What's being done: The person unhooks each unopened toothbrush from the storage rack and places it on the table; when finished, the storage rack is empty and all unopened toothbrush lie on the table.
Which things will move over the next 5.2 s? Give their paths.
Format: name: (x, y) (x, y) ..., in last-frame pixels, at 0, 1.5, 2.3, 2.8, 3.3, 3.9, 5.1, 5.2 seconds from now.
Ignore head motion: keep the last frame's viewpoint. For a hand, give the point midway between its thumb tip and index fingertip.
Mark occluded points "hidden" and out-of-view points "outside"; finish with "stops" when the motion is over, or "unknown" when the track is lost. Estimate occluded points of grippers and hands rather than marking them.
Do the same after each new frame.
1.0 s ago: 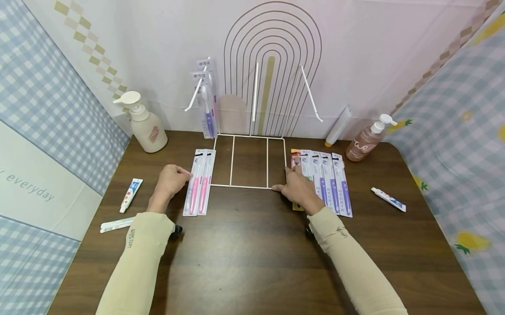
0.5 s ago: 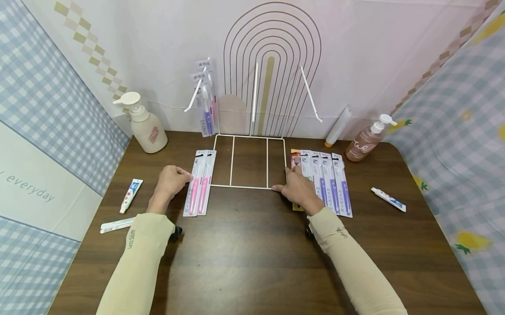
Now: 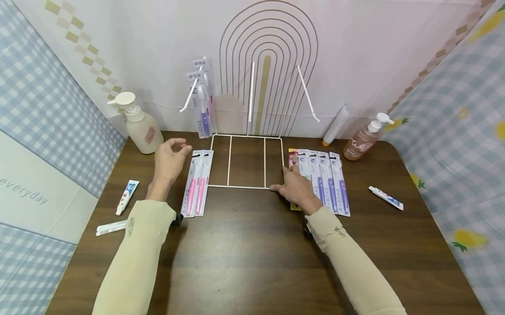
packaged purple toothbrush: (202, 105) (213, 113) (195, 145) (184, 167) (183, 181) (183, 184) stops
left hand: (191, 144) (211, 119) (193, 144) (184, 161) (183, 173) (182, 179) (200, 111) (201, 105)

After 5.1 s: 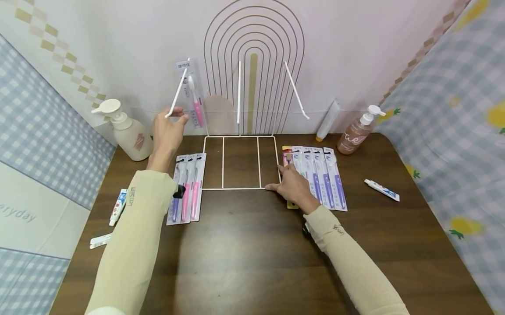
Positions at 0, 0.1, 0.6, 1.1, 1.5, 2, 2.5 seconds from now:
packaged pink toothbrush: (193, 96) (193, 96) (193, 97) (201, 104) (193, 126) (173, 166) (167, 186)
left hand: (188, 113) (189, 108) (193, 98) (201, 104) (194, 124) (172, 153) (167, 173)

